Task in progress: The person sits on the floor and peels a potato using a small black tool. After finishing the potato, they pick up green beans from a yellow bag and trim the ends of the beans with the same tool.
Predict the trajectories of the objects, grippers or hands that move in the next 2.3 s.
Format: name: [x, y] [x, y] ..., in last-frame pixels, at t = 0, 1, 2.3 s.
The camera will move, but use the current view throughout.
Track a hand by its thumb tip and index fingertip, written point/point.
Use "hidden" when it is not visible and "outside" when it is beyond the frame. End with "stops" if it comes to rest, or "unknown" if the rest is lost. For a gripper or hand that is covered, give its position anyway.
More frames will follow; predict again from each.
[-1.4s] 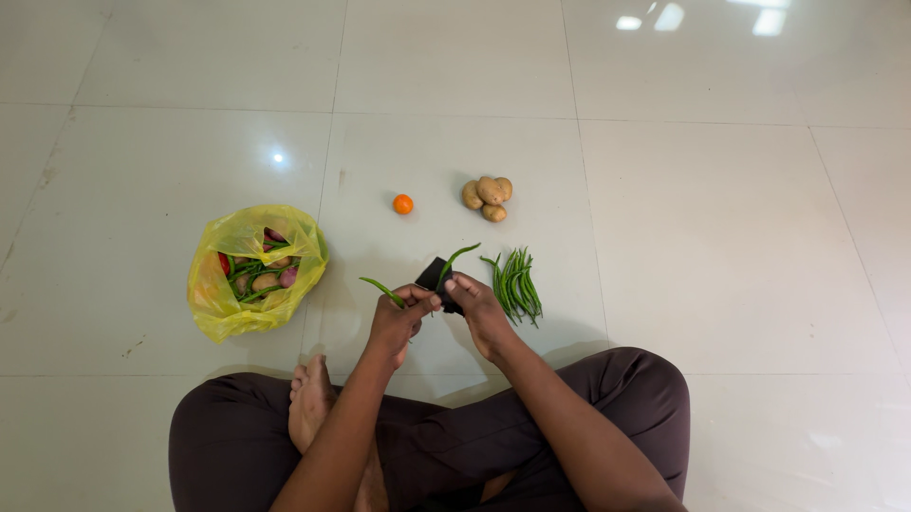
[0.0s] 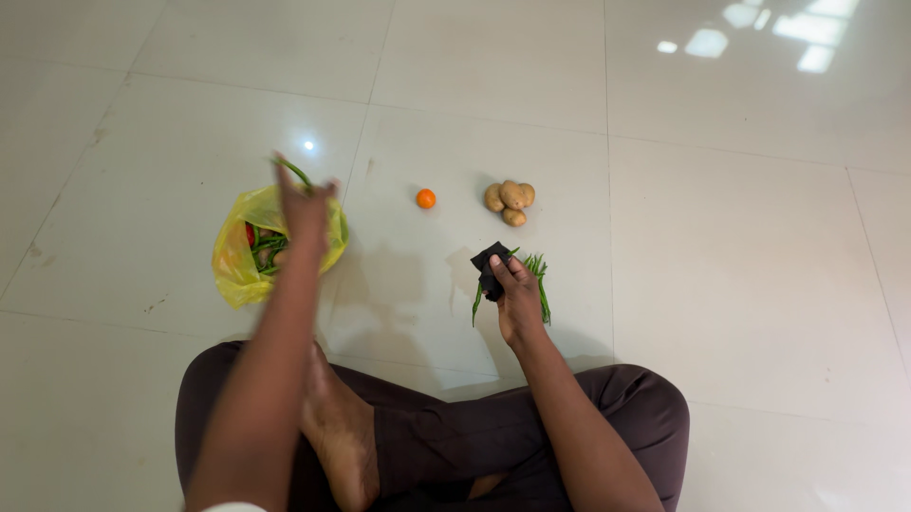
small black cloth-like tool: [492, 267] [484, 262] [469, 269]
curved green bean: [296, 171] [413, 277] [432, 267]
long green bean: [480, 287] [476, 285] [483, 255]
left hand: [333, 186]/[280, 154] [434, 285]/[444, 281] [457, 282]/[457, 290]
right hand: [494, 258]/[488, 258] [485, 256]/[484, 257] [471, 267]/[464, 272]

